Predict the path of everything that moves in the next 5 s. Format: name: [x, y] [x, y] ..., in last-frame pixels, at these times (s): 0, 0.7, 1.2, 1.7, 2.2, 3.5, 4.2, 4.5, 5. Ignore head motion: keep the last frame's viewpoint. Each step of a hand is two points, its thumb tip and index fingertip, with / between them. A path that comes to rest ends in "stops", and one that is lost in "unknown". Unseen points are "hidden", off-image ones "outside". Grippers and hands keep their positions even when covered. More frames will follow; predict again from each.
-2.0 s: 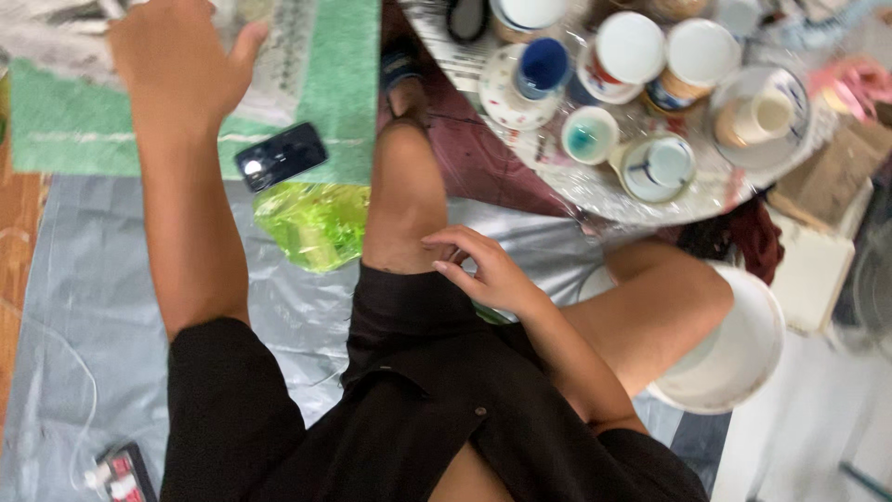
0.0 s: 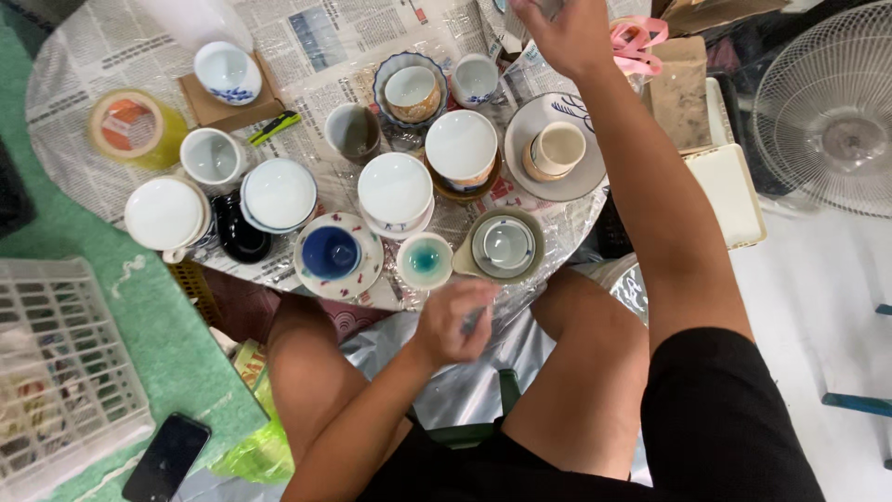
newspaper sheet with red SAIGON masthead: [537, 11] [475, 275] [480, 274] [452, 276] [453, 275] [458, 270] [445, 293] [455, 278] [436, 255]
left hand: [486, 308]/[486, 294] [434, 318]/[422, 289] [414, 307]/[407, 304] [454, 322]/[424, 285] [415, 306]/[407, 291] [406, 314]/[398, 304] [417, 328]/[406, 308] [434, 315]/[409, 276] [395, 305]/[383, 268]
right hand: [520, 9]/outside [489, 297]/[469, 239] [489, 278]/[496, 235] [483, 258]/[462, 248] [487, 259]/[472, 245] [495, 236]/[462, 241] [491, 278]/[469, 245] [520, 279]/[490, 229] [502, 261]/[484, 226]

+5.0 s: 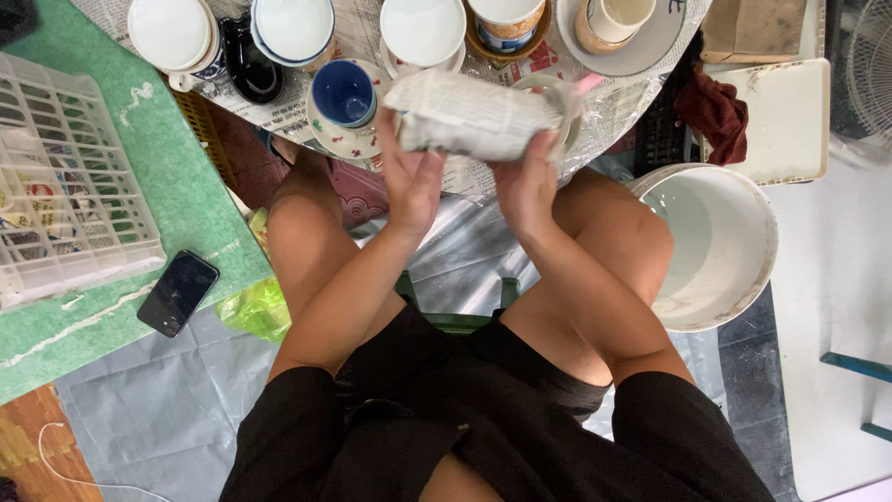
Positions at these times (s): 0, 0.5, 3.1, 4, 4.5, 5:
newspaper sheet with red SAIGON masthead: [477, 117] [438, 142] [442, 225] [365, 270] [354, 295] [377, 315]
left hand: [423, 164]/[416, 128] [441, 182]/[425, 129] unknown
right hand: [549, 132]/[536, 92] [477, 165]/[477, 126] [544, 124]/[531, 107] [440, 220]/[449, 201] [421, 263]/[417, 257] [422, 255]/[425, 259]

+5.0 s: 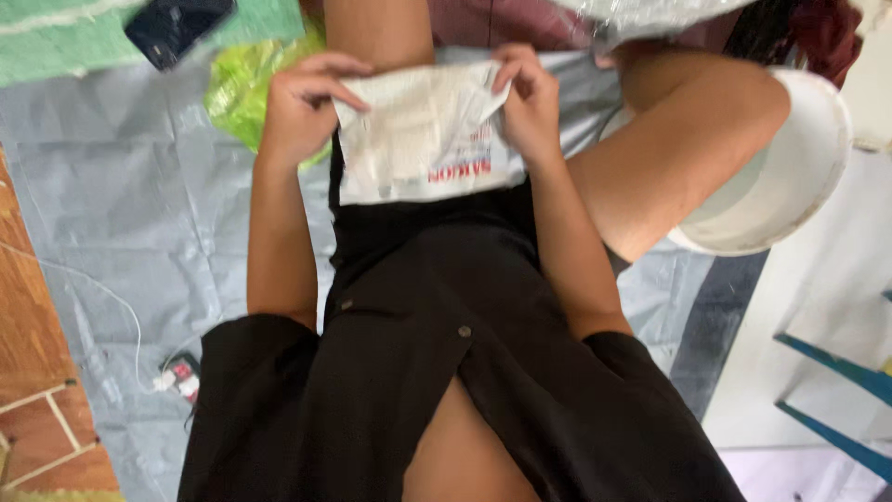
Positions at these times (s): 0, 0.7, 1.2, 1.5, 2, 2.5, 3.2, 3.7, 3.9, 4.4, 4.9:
newspaper sheet with red SAIGON masthead: [422, 132] [404, 154] [404, 164] [404, 174] [450, 131] [492, 41] [506, 27] [508, 76] [500, 83] [511, 103] [512, 44]
left hand: [343, 107]/[365, 101] [317, 124]/[345, 127] [404, 120]/[384, 93] [404, 135]/[388, 112] [393, 97]/[363, 90] [461, 71]/[457, 62] [466, 66]/[472, 50] [474, 64]/[477, 61] [460, 63]/[475, 58] [496, 84]/[483, 83] [482, 43]/[486, 24]
right hand: [488, 84]/[494, 85] [469, 139]/[459, 149] [460, 131]/[450, 148] [440, 122]/[440, 104] [526, 52]/[525, 43] [527, 56]/outside [523, 88]/[537, 54] [572, 45]/[563, 23] [540, 62]/[535, 44] [542, 61]/[550, 59] [521, 81]/[535, 40]

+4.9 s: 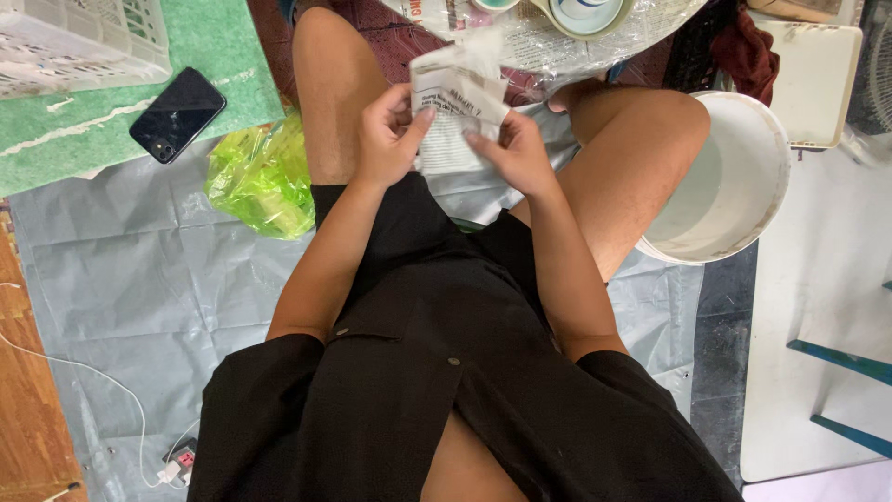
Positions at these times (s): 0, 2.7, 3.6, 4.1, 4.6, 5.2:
right hand: [470, 136]/[477, 103] [301, 205]/[281, 171] outside unknown

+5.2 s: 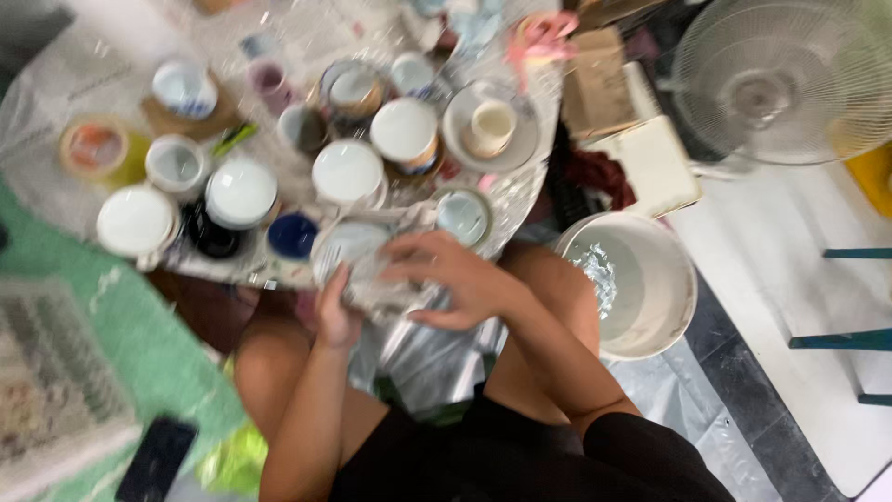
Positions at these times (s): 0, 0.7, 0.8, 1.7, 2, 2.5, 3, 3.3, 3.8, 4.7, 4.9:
newspaper sheet with blue headline: [379, 265] [414, 252] [405, 247] [403, 238] [405, 238] [365, 379] outside [358, 431] [383, 372] [379, 394] [378, 394]
small white ceramic bowl: hidden hidden hidden [508, 91] [501, 94] [475, 153] hidden hidden hidden hidden hidden
left hand: [338, 267]/[358, 248] [369, 255]/[373, 232] [358, 256]/[363, 234] [334, 246]/[344, 220] [332, 246]/[344, 224] [397, 283]/[397, 268] [346, 409]/[367, 381] outside/[316, 428] [348, 390]/[353, 384] [383, 362]/[387, 349] [380, 356]/[384, 343]
right hand: [420, 302]/[390, 282] [438, 254]/[433, 242] [434, 251]/[428, 247] [535, 94]/[539, 92] [535, 91]/[544, 86] [423, 383]/[428, 263] [391, 456]/[395, 451] [421, 371]/[430, 370] [428, 398]/[413, 331] [412, 449]/[402, 404] [403, 437]/[384, 366]

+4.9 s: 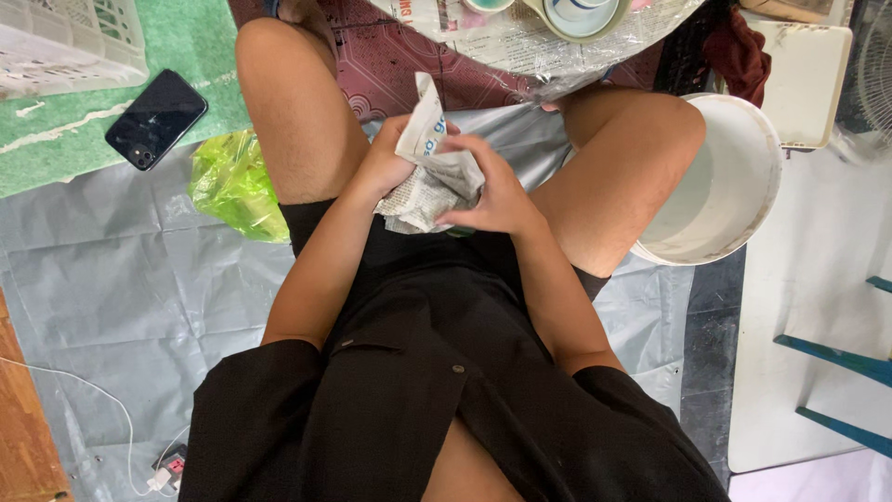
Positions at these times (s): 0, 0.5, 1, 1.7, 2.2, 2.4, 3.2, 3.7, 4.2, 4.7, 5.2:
newspaper sheet with blue headline: [429, 174] [427, 133] [471, 126] [465, 157] [475, 155] [425, 150] [476, 180] [454, 171] [453, 189] [458, 196] [471, 132]
left hand: [443, 141]/[451, 130] [391, 87]/[407, 89] [429, 130]/[433, 122] [424, 143]/[423, 122] [403, 149]/[424, 146] [406, 145]/[420, 145] [424, 163]/[434, 163] [370, 147]/[409, 90] [451, 165]/[450, 138] [431, 165]/[417, 157] [448, 121]/[450, 107]
right hand: [440, 223]/[452, 140] [466, 167]/[464, 143] [528, 125]/[526, 107] [509, 143]/[513, 129] [568, 112]/[535, 98] [577, 112]/[532, 93] [483, 181]/[518, 120] [486, 178]/[525, 116] [462, 194]/[475, 139] [497, 158]/[502, 147] [495, 132]/[523, 76]

